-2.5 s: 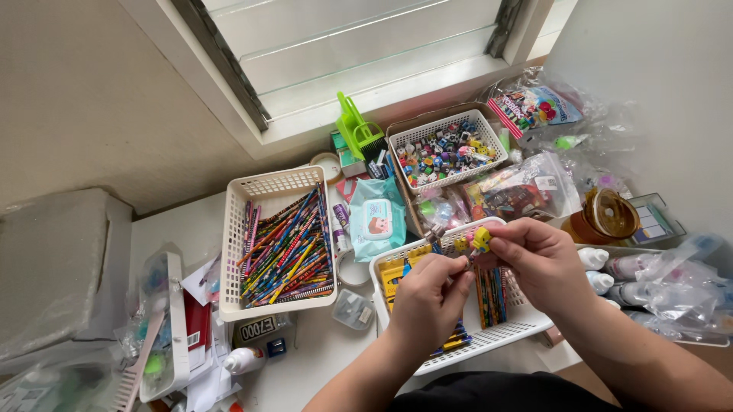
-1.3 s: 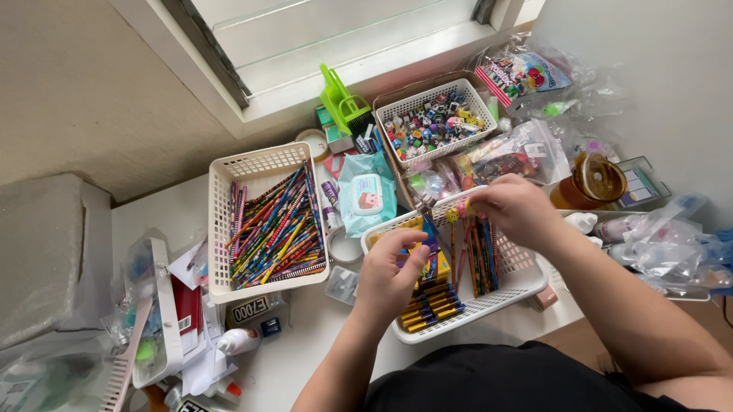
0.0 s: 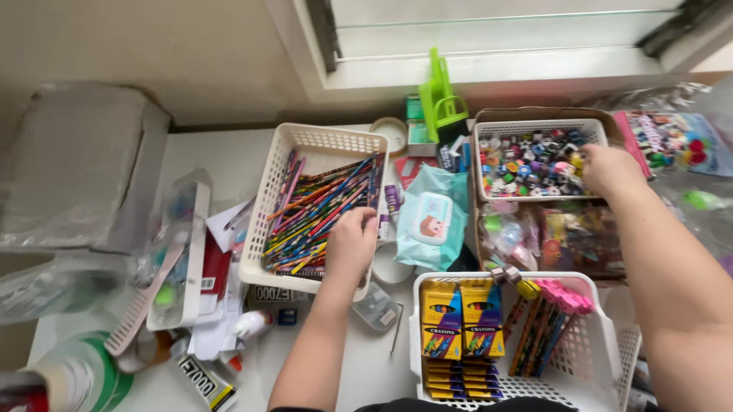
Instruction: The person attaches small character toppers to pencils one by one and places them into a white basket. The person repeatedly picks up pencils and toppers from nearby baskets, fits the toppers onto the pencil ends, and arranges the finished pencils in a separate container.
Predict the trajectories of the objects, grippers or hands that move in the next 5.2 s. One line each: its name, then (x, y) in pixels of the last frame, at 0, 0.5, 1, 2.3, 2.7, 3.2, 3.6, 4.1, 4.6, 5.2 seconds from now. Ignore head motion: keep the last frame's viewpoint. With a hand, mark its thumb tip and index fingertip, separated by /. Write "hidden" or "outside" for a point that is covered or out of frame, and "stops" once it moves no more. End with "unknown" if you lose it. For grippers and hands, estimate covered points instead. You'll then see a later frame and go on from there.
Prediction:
blue patterned pencil: hidden hidden hidden (517, 376) (528, 382) (537, 390) (543, 403) outside outside outside
yellow cat pencil topper: hidden hidden (579, 217) (600, 352) (614, 364) (628, 368) (636, 387) (647, 397) outside (591, 394)
left hand: (373, 220)/(375, 215) (371, 221)/(361, 212) (357, 211)/(356, 208) (473, 394)/(476, 381) (479, 400)/(483, 386) (485, 410)/(490, 392) outside/(492, 404) outside outside outside
right hand: (590, 160)/(582, 149) (592, 162)/(577, 145) (592, 214)/(585, 206) (625, 355)/(603, 325) (638, 382)/(629, 350) (657, 375)/(635, 350) (673, 397)/(643, 365) outside/(672, 389) outside/(640, 397) outside/(590, 370)

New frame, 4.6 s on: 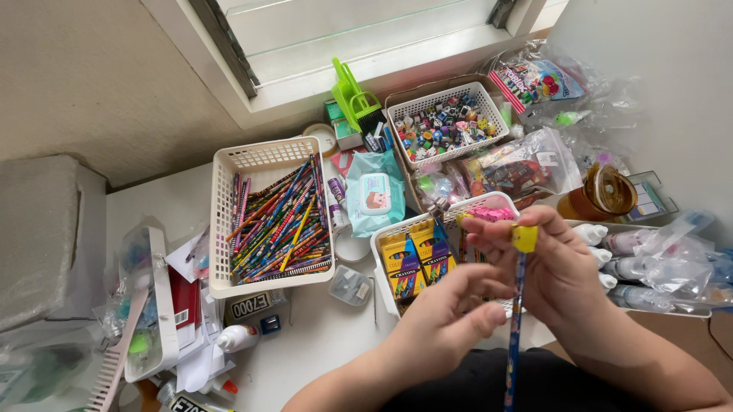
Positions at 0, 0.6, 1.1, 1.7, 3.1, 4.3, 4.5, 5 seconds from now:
blue patterned pencil: (515, 324) (504, 330) (486, 302) (475, 272) (473, 269) (476, 318) (473, 318) (480, 325)
yellow cat pencil topper: (525, 238) (503, 245) (469, 228) (428, 247) (431, 239) (496, 254) (494, 253) (506, 262)
left hand: (502, 314)/(503, 281) (508, 312)/(497, 283) (487, 285)/(469, 257) (423, 260)/(439, 232) (433, 249)/(433, 232) (494, 281)/(498, 278) (493, 279)/(497, 275) (506, 285)/(507, 283)
right hand: (533, 234)/(524, 222) (517, 258)/(498, 230) (502, 270)/(476, 260) (499, 282)/(470, 263) (492, 292)/(475, 264) (505, 242)/(497, 246) (516, 239)/(507, 233) (504, 256)/(506, 259)

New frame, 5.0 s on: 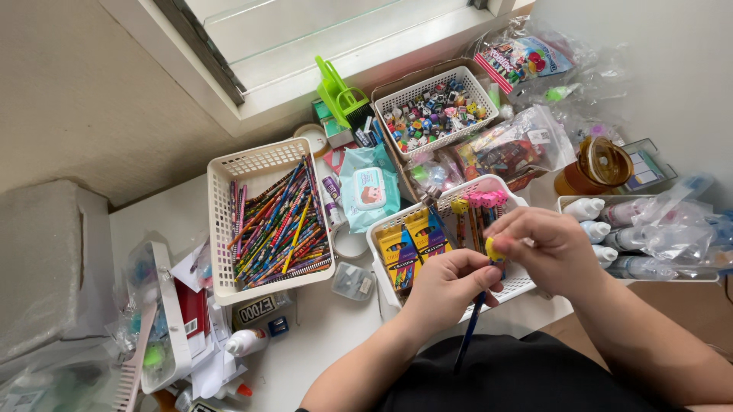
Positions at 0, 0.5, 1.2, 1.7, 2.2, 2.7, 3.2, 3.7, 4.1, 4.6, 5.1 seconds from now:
blue patterned pencil: (474, 314) (464, 270) (504, 295) (478, 253) (477, 247) hidden hidden hidden hidden hidden hidden
yellow cat pencil topper: (495, 248) (423, 218) (474, 242) (488, 200) (467, 210) hidden hidden hidden hidden hidden hidden
left hand: (498, 271)/(500, 269) (447, 233)/(441, 229) (471, 245)/(470, 230) (397, 243)/(396, 234) (385, 245)/(385, 237) (383, 250)/(383, 240) (385, 253)/(384, 244) (387, 253)/(386, 244) (391, 253)/(390, 245) (386, 256)/(385, 248) (387, 258)/(386, 249)
right hand: (490, 243)/(493, 245) (461, 281)/(458, 281) (474, 263)/(468, 254) (474, 219)/(482, 215) (464, 240)/(477, 240) (457, 249)/(471, 247) (468, 242)/(483, 254) (475, 240)/(477, 241) (473, 239)/(483, 247) (480, 259)/(471, 257) (466, 266)/(474, 265)

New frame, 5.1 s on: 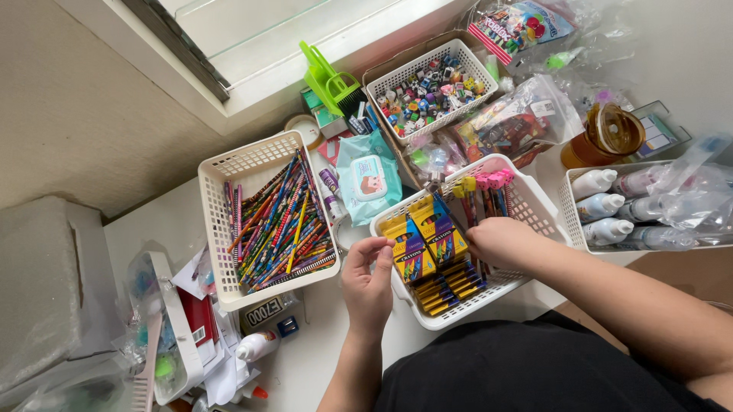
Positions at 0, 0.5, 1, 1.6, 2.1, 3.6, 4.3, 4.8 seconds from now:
bunch of pencils with yellow toppers: (473, 222) (476, 226) (472, 225) (473, 222) (469, 224) (472, 274) (492, 276) (507, 211)
left hand: (389, 248)/(387, 238) (392, 251)/(391, 241) (392, 251)/(392, 242) (397, 250)/(396, 242) (402, 250)/(401, 242) (474, 237)/(486, 244) (509, 299)/(519, 254) (461, 271)/(455, 234)
right hand: (471, 247)/(478, 246) (478, 250)/(477, 248) (484, 251)/(487, 248) (472, 249)/(479, 246) (465, 239)/(466, 242) (495, 236)/(504, 219) (510, 242)/(495, 216) (528, 179)/(523, 161)

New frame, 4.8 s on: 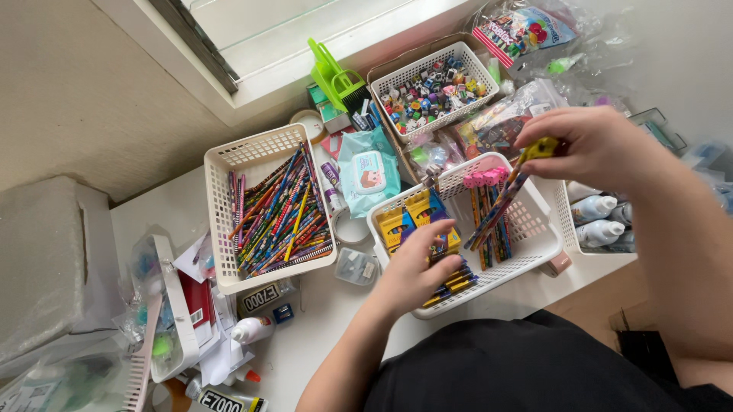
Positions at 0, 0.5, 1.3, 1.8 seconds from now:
bunch of pencils with yellow toppers: (504, 199) (466, 228) (462, 223) (458, 208)
left hand: (457, 259)/(453, 224) (420, 253)/(413, 222) (422, 252)/(418, 220) (379, 216)/(379, 198)
right hand: (526, 172)/(522, 155) (459, 206)/(450, 181) (457, 205)/(460, 179) (484, 88)/(482, 93)

